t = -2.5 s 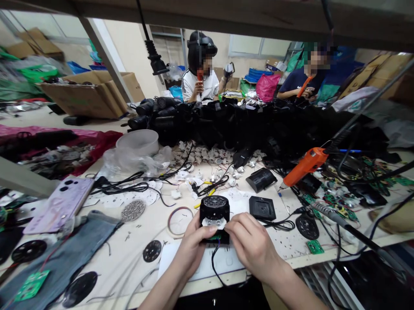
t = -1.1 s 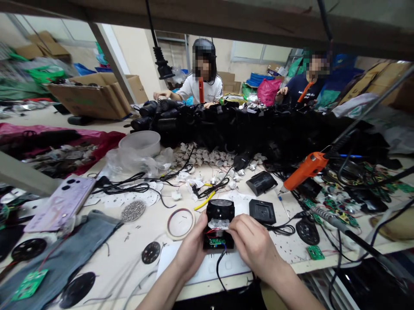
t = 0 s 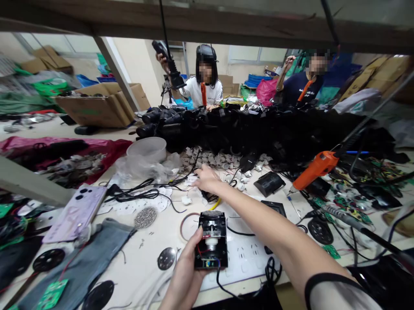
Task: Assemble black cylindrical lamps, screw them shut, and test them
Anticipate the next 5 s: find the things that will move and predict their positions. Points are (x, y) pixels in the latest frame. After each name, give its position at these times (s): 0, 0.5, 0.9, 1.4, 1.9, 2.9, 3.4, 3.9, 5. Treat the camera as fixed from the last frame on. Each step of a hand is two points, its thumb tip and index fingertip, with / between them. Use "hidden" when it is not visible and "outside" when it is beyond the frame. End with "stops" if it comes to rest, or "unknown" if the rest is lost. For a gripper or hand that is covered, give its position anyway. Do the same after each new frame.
black cylindrical lamp body with cord: (212, 240) (209, 233) (218, 238) (222, 239) (223, 237) (222, 235) (223, 240) (225, 247) (219, 235)
crumpled white tissue: (193, 179) (206, 185) (210, 215) (220, 209) (219, 212) (222, 207) (226, 217) (217, 212) (223, 230)
left hand: (205, 227)/(215, 229) (202, 219)/(214, 222) (211, 220)/(218, 218) (218, 221)/(219, 212) (219, 222)/(220, 215) (220, 220)/(221, 215) (219, 222)/(225, 225) (220, 228)/(218, 218) (220, 238)/(210, 220)
right hand: (195, 183)/(195, 179) (218, 187)/(219, 190) (218, 211)/(224, 211) (214, 211)/(226, 207) (224, 213)/(226, 209) (228, 208)/(228, 213) (223, 211)/(224, 210) (237, 227)/(219, 225) (247, 231)/(231, 227)

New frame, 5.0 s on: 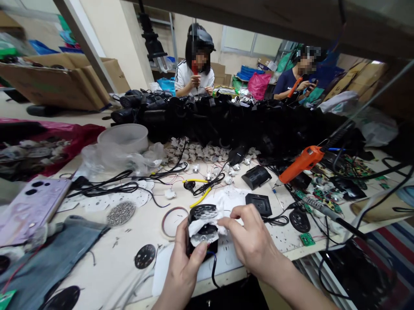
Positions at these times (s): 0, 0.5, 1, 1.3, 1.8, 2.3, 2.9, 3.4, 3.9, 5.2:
black cylindrical lamp body with cord: (203, 231) (207, 232) (204, 242) (201, 247) (223, 227) (215, 230) (211, 225) (212, 225) (207, 235) (196, 217)
curved black lamp cover: (256, 177) (256, 177) (256, 177) (256, 177) (256, 177) (253, 176) (253, 176) (249, 177) (221, 213) (240, 197)
crumpled white tissue: (208, 225) (213, 224) (181, 180) (144, 189) stops
right hand: (233, 226)/(216, 222) (224, 224)/(210, 225) (195, 188)/(178, 191) (165, 204)/(144, 198) (262, 187)/(263, 179) (246, 181)/(256, 168) (246, 181)/(258, 165) (244, 190)/(253, 165) (225, 239)/(221, 195) (222, 230)/(212, 228)

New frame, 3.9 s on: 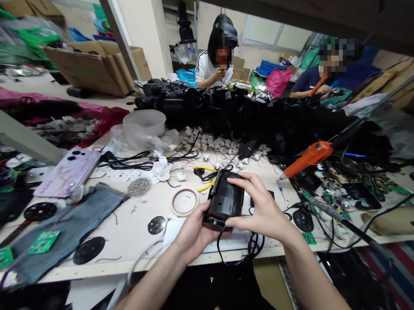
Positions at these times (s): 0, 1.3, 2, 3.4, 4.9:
black cylindrical lamp body with cord: (212, 215) (204, 197) (204, 199) (203, 197) (211, 198)
curved black lamp cover: (227, 195) (246, 187) stops
left hand: (213, 202)/(224, 201) (209, 209)/(204, 189) (213, 215)/(201, 190) (211, 211)/(202, 190) (208, 202)/(211, 195)
right hand: (228, 220)/(229, 181) (226, 212)/(218, 208) (230, 212)/(220, 212) (219, 212)/(219, 210) (244, 198)/(252, 172)

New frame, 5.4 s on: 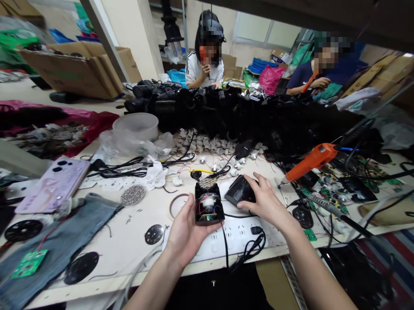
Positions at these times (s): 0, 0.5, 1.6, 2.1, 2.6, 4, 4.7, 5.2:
black cylindrical lamp body with cord: (208, 202) (202, 197) (202, 197) (202, 199) (207, 200) stops
left hand: (198, 193)/(210, 194) (211, 207)/(203, 195) (211, 208)/(199, 193) (210, 209)/(198, 195) (216, 213)/(205, 197) (214, 214)/(204, 198) (210, 211)/(209, 206) (194, 193)/(211, 195)
right hand: (240, 203)/(245, 177) (224, 225)/(216, 218) (226, 213)/(219, 216) (227, 212)/(219, 217) (228, 213)/(226, 219) (226, 227)/(213, 215) (241, 194)/(247, 174) (233, 203)/(244, 176)

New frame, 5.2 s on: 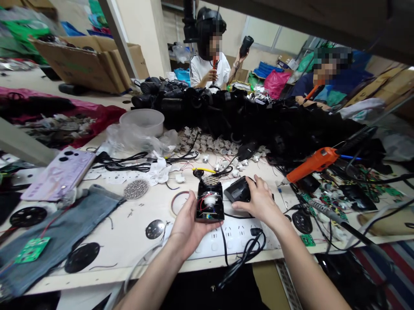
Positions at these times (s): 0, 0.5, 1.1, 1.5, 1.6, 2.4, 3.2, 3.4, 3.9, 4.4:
black cylindrical lamp body with cord: (210, 200) (209, 202) (211, 209) (213, 209) (213, 210) (215, 208) (218, 207) (218, 207) (221, 208) (231, 210)
curved black lamp cover: (238, 191) (242, 183) (218, 198) (219, 200) (219, 200) (219, 201) (222, 199) (222, 199) (223, 201) (234, 205)
left hand: (196, 191)/(213, 194) (196, 191)/(213, 195) (201, 190)/(220, 195) (203, 190)/(222, 196) (203, 190)/(223, 198) (215, 195)/(222, 195) (206, 189)/(226, 200) (207, 189)/(227, 200) (223, 198)/(225, 196) (237, 212)/(232, 202)
right hand: (234, 203)/(246, 177) (237, 194)/(248, 169) (224, 223)/(216, 185) (223, 229)/(217, 186) (224, 229)/(218, 186) (225, 218)/(219, 188) (225, 220)/(224, 186) (226, 221)/(224, 187) (227, 226)/(223, 189) (237, 190)/(232, 190)

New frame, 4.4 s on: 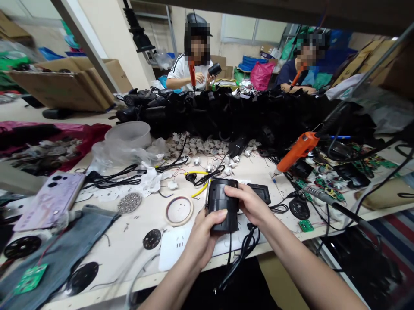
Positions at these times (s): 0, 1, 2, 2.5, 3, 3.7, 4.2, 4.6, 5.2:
black cylindrical lamp body with cord: (221, 209) (219, 206) (219, 207) (223, 208) (218, 201) (214, 203) (209, 203) (214, 210) (221, 213)
curved black lamp cover: (223, 204) (222, 199) (222, 200) (225, 200) (220, 194) (217, 198) (211, 197) (217, 206) (224, 208)
left hand: (225, 211)/(223, 201) (205, 191)/(226, 194) (203, 192)/(223, 193) (223, 197)/(229, 195) (217, 202)/(217, 201) (216, 196)/(216, 194) (204, 191)/(217, 196) (211, 195)/(224, 202) (234, 210)/(222, 194)
right hand: (223, 189)/(220, 190) (222, 223)/(216, 181) (222, 223)/(213, 191) (224, 225)/(215, 192) (224, 175)/(223, 172) (212, 179)/(219, 175) (220, 167)/(218, 183) (219, 180)/(218, 182) (237, 190)/(231, 182)

